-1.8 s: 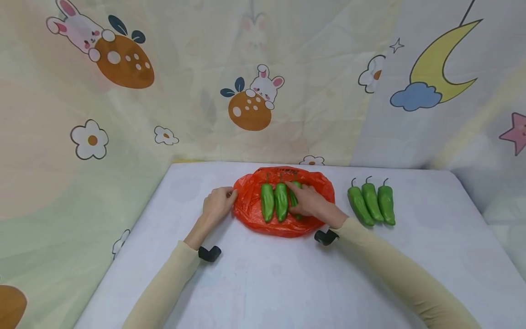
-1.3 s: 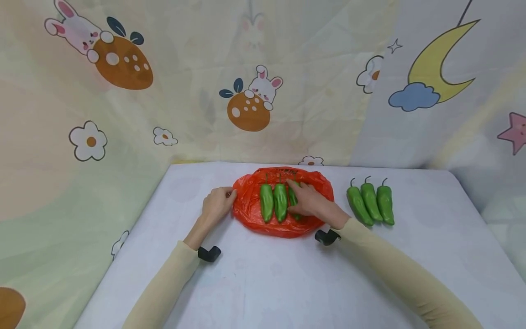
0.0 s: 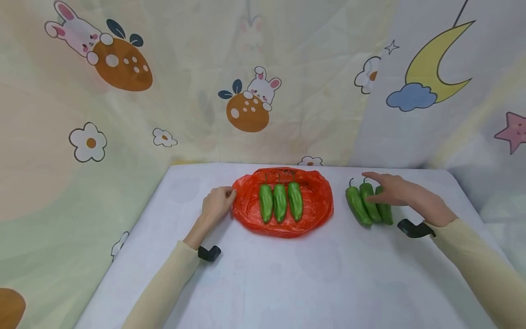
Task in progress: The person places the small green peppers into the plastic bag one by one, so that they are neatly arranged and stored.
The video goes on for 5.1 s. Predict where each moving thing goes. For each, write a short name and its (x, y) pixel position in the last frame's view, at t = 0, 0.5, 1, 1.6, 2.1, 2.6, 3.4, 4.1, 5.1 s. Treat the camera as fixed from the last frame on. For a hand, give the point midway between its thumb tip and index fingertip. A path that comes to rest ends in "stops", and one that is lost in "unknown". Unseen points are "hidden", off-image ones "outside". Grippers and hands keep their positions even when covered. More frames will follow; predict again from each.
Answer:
small green pepper: (385, 206) (385, 206) (384, 204) (386, 203) (389, 200) (389, 195) (386, 190) (372, 187) (347, 182)
right hand: (368, 188) (382, 201) (382, 207) (384, 207) (385, 204) (384, 200) (379, 195) (365, 192) (339, 186)

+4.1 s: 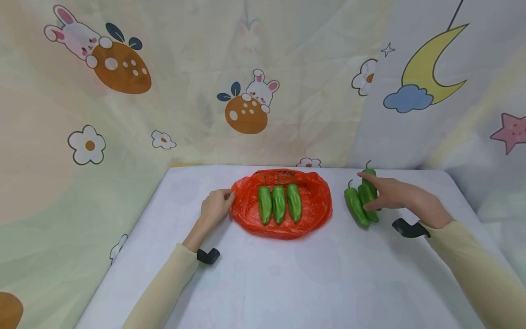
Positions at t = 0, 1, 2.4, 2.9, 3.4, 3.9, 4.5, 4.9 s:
small green pepper: (370, 187) (345, 182) (289, 188) (274, 194) (271, 194) (270, 196) (270, 202) (270, 202)
right hand: (363, 192) (337, 187) (284, 195) (268, 199) (264, 198) (264, 198) (267, 197) (273, 195)

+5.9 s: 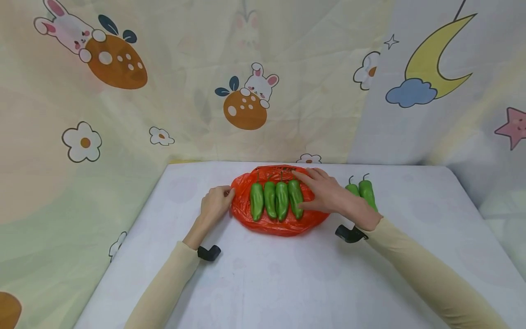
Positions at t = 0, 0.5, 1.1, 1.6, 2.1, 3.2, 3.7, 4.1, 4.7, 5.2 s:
small green pepper: (367, 195) (367, 195) (367, 195) (367, 195) (370, 198) (365, 188) (346, 181) (331, 180) (294, 185) (275, 192)
right hand: (298, 190) (320, 193) (357, 192) (366, 200) (369, 204) (360, 194) (339, 188) (325, 187) (291, 190) (270, 198)

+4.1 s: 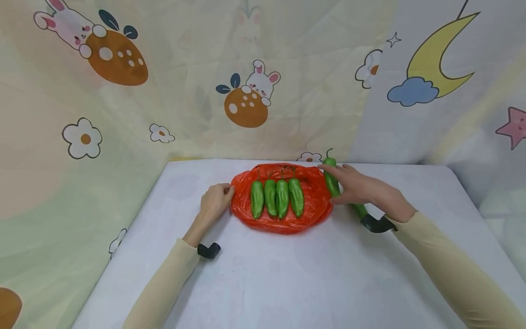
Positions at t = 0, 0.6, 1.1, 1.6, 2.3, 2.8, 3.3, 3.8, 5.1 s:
small green pepper: (332, 178) (295, 184) (275, 190) stops
small green pepper: (360, 209) (360, 209) (360, 209) (360, 209) (360, 209) (360, 209) (360, 209) (350, 201) (293, 184)
right hand: (326, 185) (292, 189) (271, 196) (268, 195) (277, 195) (313, 193) (346, 203) (350, 210) (291, 192)

